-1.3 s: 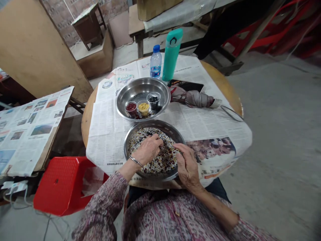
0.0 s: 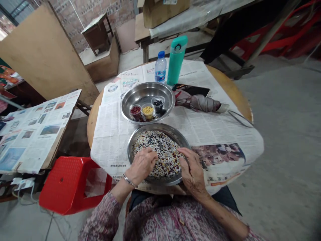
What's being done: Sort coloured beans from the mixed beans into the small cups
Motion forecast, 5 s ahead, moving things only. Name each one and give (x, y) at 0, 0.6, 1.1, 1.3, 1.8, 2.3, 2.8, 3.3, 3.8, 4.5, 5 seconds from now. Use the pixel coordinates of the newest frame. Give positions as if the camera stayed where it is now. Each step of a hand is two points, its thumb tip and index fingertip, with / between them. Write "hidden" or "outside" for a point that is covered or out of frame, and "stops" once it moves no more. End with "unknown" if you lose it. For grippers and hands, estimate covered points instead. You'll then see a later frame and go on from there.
left hand: (155, 157)/(158, 160) (145, 165)/(149, 163) (143, 165)/(145, 166) (146, 164)/(148, 166) stops
right hand: (182, 159)/(177, 151) (171, 163)/(167, 156) (144, 155)/(139, 154) (137, 154)/(136, 150) (160, 149)/(160, 150) (165, 164)/(169, 168) (147, 157)/(144, 153) (147, 142)/(148, 142) (154, 154)/(150, 151) (149, 141)/(149, 141) (160, 173)/(156, 177)

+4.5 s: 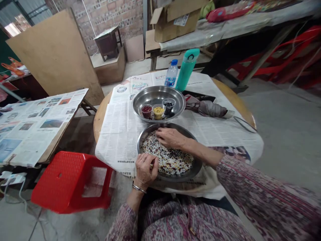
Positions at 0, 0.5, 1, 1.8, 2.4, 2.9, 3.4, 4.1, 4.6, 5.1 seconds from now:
pile of mixed beans: (168, 154) (168, 148) (168, 151) (166, 151) (165, 151) (166, 152) (166, 149) (166, 152) (167, 147) (167, 151)
right hand: (158, 138)/(158, 139) (170, 169)/(166, 174) (149, 155)/(145, 148) (172, 153)/(168, 151) (168, 150)/(157, 148) (169, 144)/(166, 144) (172, 163)/(171, 165) (152, 146)/(151, 138) (165, 162)/(160, 161) (151, 148)/(147, 141)

